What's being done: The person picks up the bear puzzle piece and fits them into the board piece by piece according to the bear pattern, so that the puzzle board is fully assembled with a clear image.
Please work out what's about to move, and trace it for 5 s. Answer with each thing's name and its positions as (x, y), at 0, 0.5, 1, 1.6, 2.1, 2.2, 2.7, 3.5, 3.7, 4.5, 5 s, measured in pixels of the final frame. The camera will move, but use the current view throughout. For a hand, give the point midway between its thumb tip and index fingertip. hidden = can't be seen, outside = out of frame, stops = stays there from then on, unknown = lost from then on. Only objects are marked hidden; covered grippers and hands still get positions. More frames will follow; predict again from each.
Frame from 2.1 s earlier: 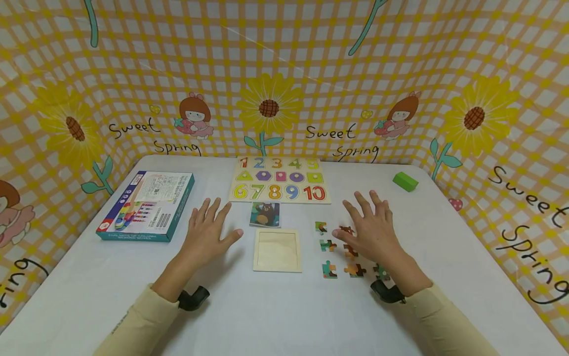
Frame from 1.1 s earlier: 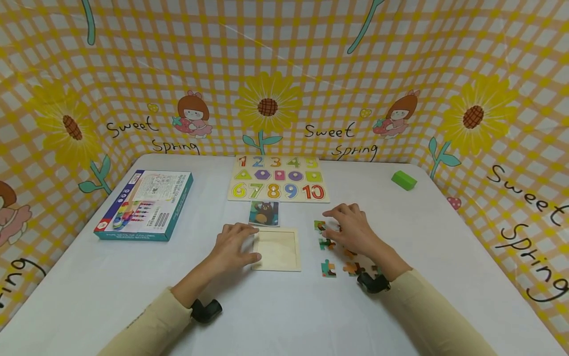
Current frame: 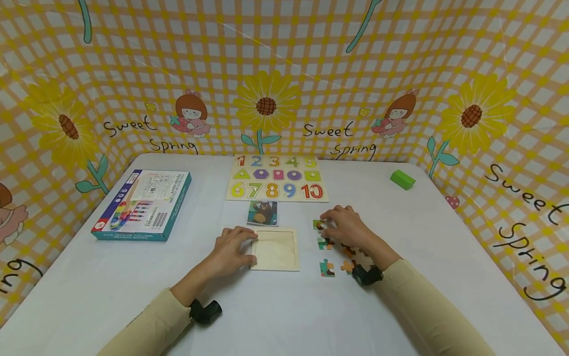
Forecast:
green corner jigsaw piece: (318, 224) (318, 224) (318, 224) (318, 225) (317, 225) (316, 224) (307, 224) (286, 225) (281, 226) (266, 233) (263, 235)
right hand: (335, 225) (336, 225) (336, 225) (337, 226) (335, 225) (334, 225) (326, 225) (306, 226) (300, 226) (286, 233) (284, 234)

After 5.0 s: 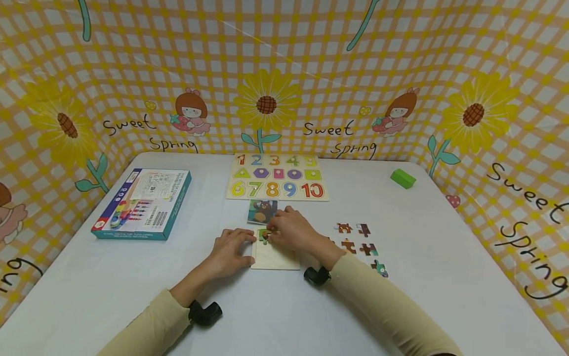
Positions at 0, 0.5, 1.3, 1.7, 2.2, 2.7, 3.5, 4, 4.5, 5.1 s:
right hand: (284, 234) (282, 234) (282, 235) (284, 232) (300, 226) (331, 222) (359, 224) stops

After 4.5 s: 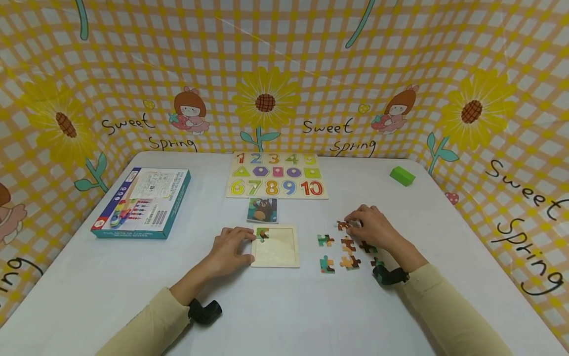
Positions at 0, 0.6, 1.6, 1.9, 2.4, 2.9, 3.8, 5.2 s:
brown bear-face jigsaw piece: (342, 225) (343, 225) (319, 220) (308, 221) (292, 224) (280, 231) (274, 233) (273, 233)
right hand: (360, 224) (360, 224) (338, 220) (325, 221) (309, 223) (300, 230) (294, 233) (294, 233)

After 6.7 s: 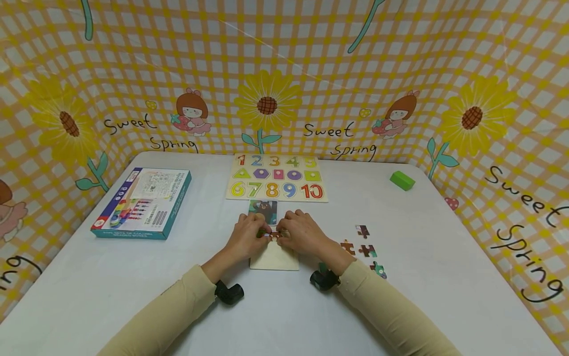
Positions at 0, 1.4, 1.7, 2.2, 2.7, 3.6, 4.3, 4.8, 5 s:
purple corner jigsaw piece: (363, 230) (363, 230) (363, 230) (363, 230) (363, 231) (364, 231) (354, 230) (328, 231) (318, 233)
right hand: (293, 236) (338, 227) (355, 225) (378, 225) (380, 228) (381, 229) (371, 228) (346, 231) (335, 233)

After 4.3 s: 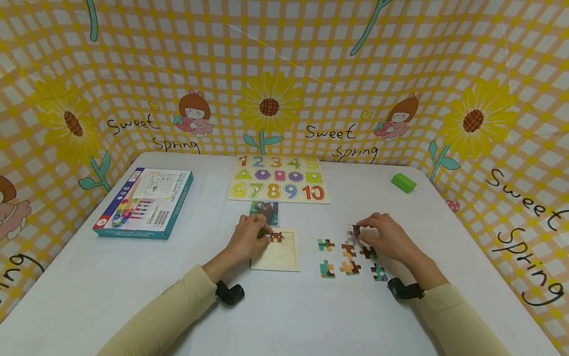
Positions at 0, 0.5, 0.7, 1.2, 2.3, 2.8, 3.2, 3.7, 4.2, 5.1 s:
purple corner jigsaw piece: (355, 231) (329, 232) (319, 234) (300, 236) (289, 237) stops
left hand: (286, 236) (286, 236) (286, 237) (286, 236) (286, 236) (286, 236) (286, 237) (295, 236) stops
right hand: (372, 230) (347, 233) (336, 235) (318, 237) (307, 236) stops

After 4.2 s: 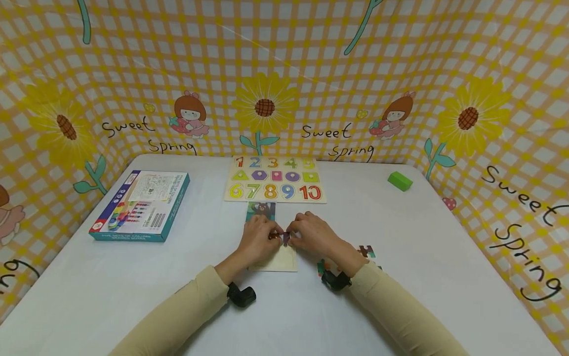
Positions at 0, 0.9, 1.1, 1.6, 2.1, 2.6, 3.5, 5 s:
left hand: (296, 236) (296, 237) (294, 237) (281, 239) (270, 246) stops
right hand: (303, 237) (304, 236) (304, 237) (304, 237) (304, 237) (304, 237) (333, 241) (340, 243)

